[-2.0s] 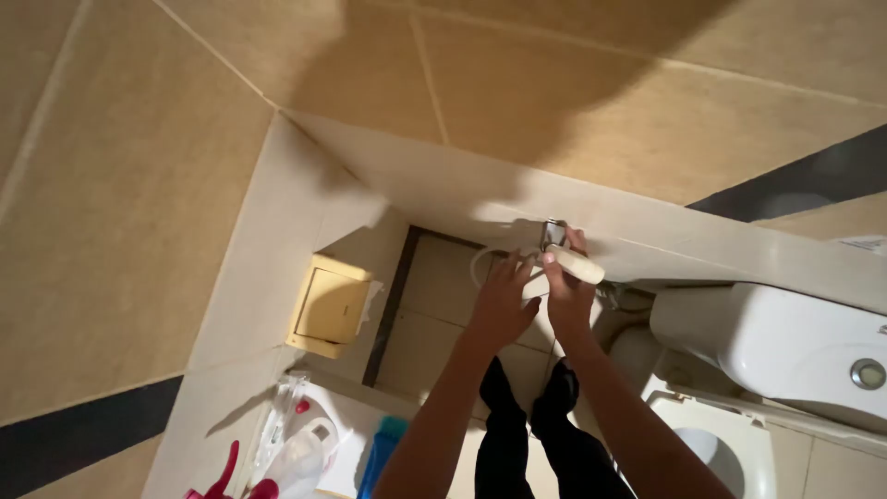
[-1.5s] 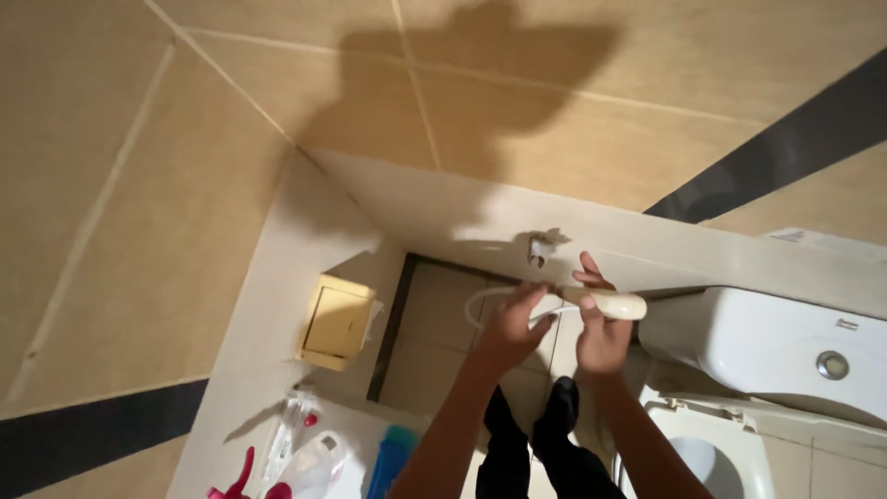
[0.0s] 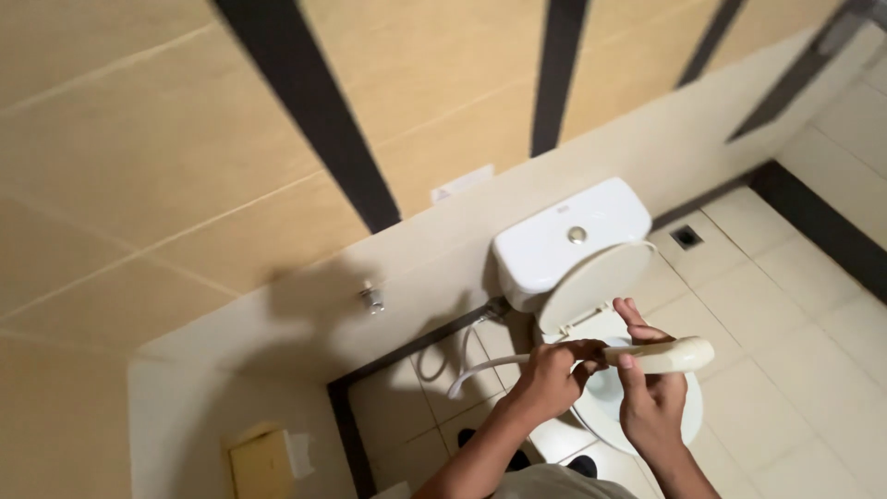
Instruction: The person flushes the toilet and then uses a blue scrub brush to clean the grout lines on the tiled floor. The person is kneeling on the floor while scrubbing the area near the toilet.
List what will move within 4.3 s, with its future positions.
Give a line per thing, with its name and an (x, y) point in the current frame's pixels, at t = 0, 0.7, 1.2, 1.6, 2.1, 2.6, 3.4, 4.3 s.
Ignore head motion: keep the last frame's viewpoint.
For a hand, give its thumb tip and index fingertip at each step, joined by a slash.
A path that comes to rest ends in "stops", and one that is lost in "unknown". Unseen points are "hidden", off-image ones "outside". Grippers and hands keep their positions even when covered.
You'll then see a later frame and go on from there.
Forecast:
cream handheld bidet sprayer with hose: (663, 356) (809, 441) outside outside outside outside outside outside
left hand: (593, 360)/(606, 350) (703, 423)/(738, 406) (772, 478)/(789, 469) outside/(792, 494) outside outside outside outside/(733, 489)
right hand: (624, 354)/(629, 331) (787, 448)/(812, 414) outside/(876, 486) outside outside outside outside outside/(820, 497)

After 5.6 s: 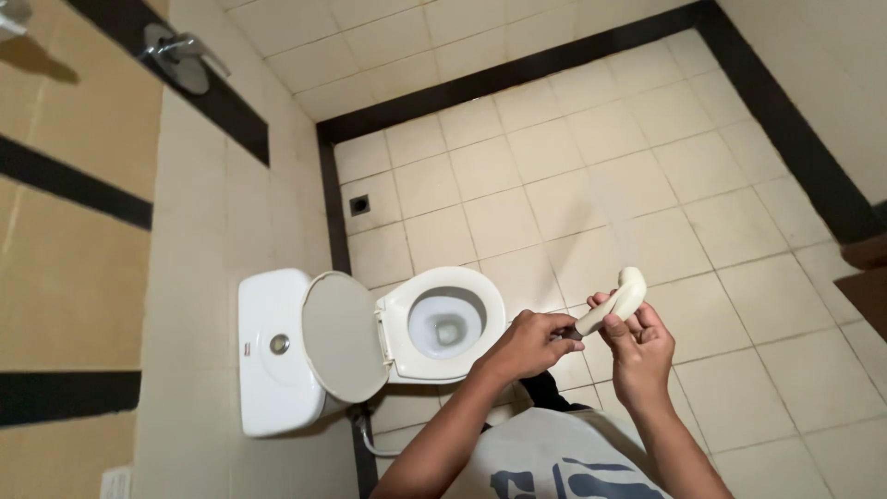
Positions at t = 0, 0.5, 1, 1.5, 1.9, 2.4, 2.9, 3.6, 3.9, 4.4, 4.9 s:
cream handheld bidet sprayer with hose: (619, 301) (530, 286) (462, 293) (508, 276) (577, 284) (598, 296) (552, 293) (615, 305) (623, 308) (560, 294) (471, 307)
left hand: (581, 348)/(573, 340) (512, 342)/(508, 335) (460, 350)/(453, 339) (493, 334)/(490, 326) (545, 333)/(543, 325) (562, 341)/(560, 330) (529, 347)/(529, 338) (577, 352)/(575, 341) (584, 354)/(579, 345) (537, 349)/(533, 338) (480, 360)/(472, 349)
right hand: (609, 313)/(612, 295) (525, 301)/(524, 282) (461, 308)/(457, 291) (504, 294)/(503, 275) (570, 296)/(572, 277) (590, 310)/(590, 287) (551, 313)/(534, 290) (605, 320)/(599, 297) (610, 321)/(606, 300) (554, 312)/(544, 292) (478, 323)/(457, 304)

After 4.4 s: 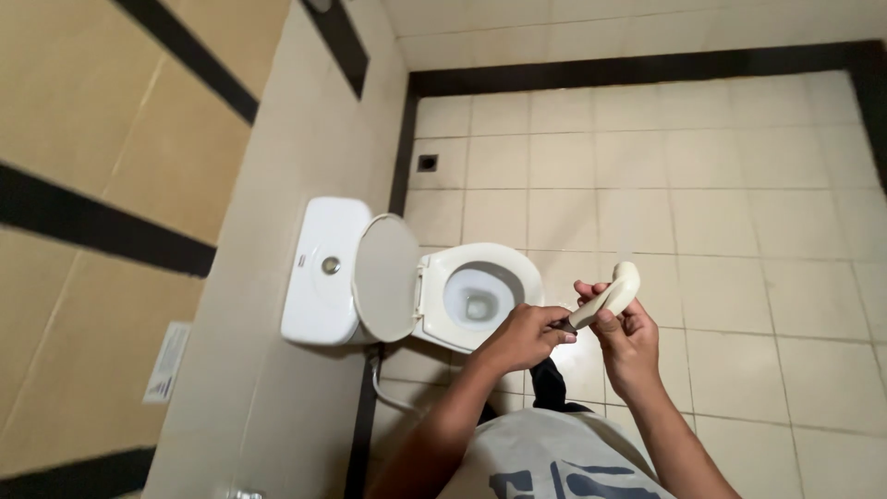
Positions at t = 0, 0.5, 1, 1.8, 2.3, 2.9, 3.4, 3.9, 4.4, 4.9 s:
cream handheld bidet sprayer with hose: (613, 294) (520, 280) (452, 303) (351, 371) (296, 427) (260, 462) (269, 468) (274, 464) (282, 457) (281, 469)
left hand: (571, 340)/(571, 329) (512, 333)/(506, 320) (460, 353)/(449, 340) (373, 412)/(357, 399) (316, 462)/(297, 457) (273, 493)/(254, 498) (277, 487)/(258, 493) (276, 488)/(260, 489) (285, 482)/(269, 485) (297, 490)/(279, 497)
right hand: (601, 309)/(596, 288) (524, 296)/(507, 273) (456, 324)/(435, 305) (351, 375)/(336, 380) (290, 446)/(276, 443) (253, 486)/(231, 469) (259, 495)/(240, 481) (272, 484)/(254, 469) (281, 477)/(262, 461) (286, 483)/(271, 465)

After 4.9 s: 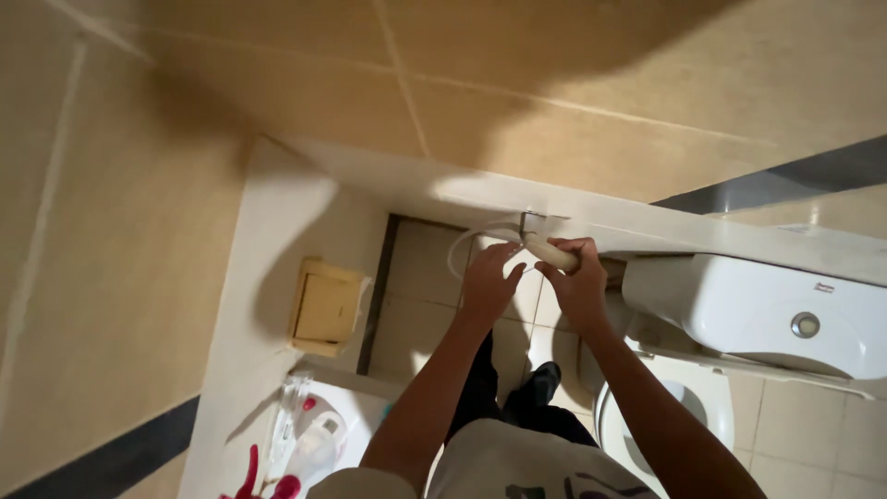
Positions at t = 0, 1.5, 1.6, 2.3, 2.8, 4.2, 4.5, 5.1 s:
cream handheld bidet sprayer with hose: (550, 252) (560, 275) stops
blue scrub brush: (391, 453) (391, 453) (391, 453) (396, 444) (406, 460) (744, 483) (795, 480) outside
left hand: (523, 267)/(518, 245) (454, 493)/(418, 479) (435, 497)/(396, 487) (403, 475)/(375, 463) (402, 489)/(387, 473) (700, 484)/(720, 462) (749, 474)/(785, 460) (807, 479)/(852, 482)
right hand: (538, 263)/(561, 249) (523, 446)/(513, 389) (498, 440)/(484, 393) (421, 436)/(391, 425) (425, 434)/(408, 434) (761, 491)/(773, 467) (802, 486)/(823, 463) outside

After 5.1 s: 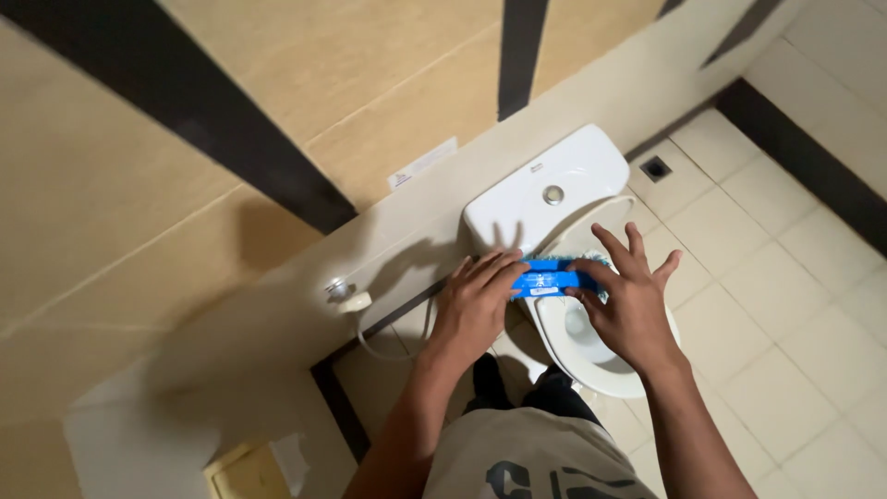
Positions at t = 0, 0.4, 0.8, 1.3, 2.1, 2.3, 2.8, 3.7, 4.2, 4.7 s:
blue scrub brush: (549, 279) (637, 318) (803, 396) outside outside outside outside outside outside outside
left hand: (508, 286)/(521, 265) (571, 313)/(595, 296) (684, 365)/(722, 351) (847, 448)/outside outside outside outside outside outside outside
right hand: (571, 292)/(572, 269) (630, 338)/(637, 318) (745, 400)/(758, 379) outside outside outside outside outside outside outside

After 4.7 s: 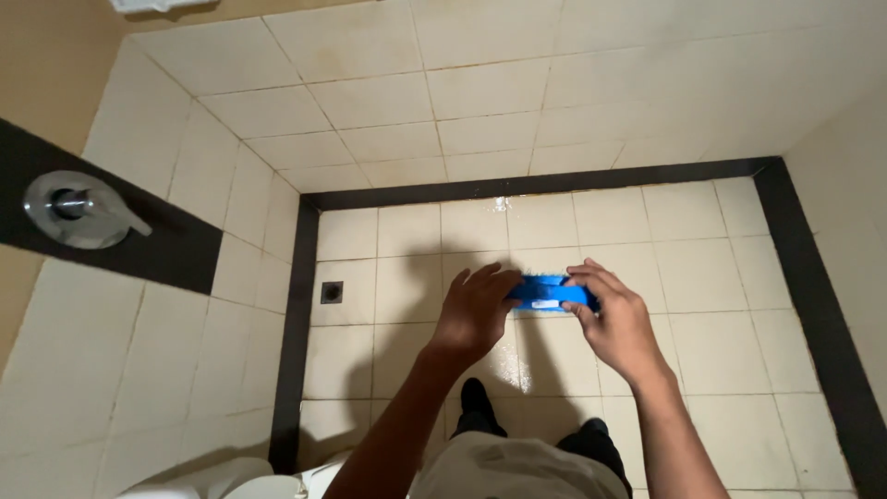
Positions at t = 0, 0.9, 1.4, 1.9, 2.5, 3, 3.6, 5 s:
blue scrub brush: (545, 292) (550, 282) (527, 287) (526, 299) (527, 297) (518, 296) (517, 292) (539, 296)
left hand: (516, 301)/(519, 281) (530, 292)/(529, 277) (513, 292)/(513, 285) (510, 303)/(510, 297) (515, 299)/(516, 295) (512, 306)/(510, 286) (508, 301)/(507, 277) (527, 302)/(532, 281)
right hand: (568, 306)/(569, 286) (568, 288)/(564, 272) (537, 289)/(536, 279) (535, 299)/(532, 291) (540, 303)/(538, 291) (525, 302)/(524, 286) (521, 299)/(520, 279) (543, 304)/(544, 284)

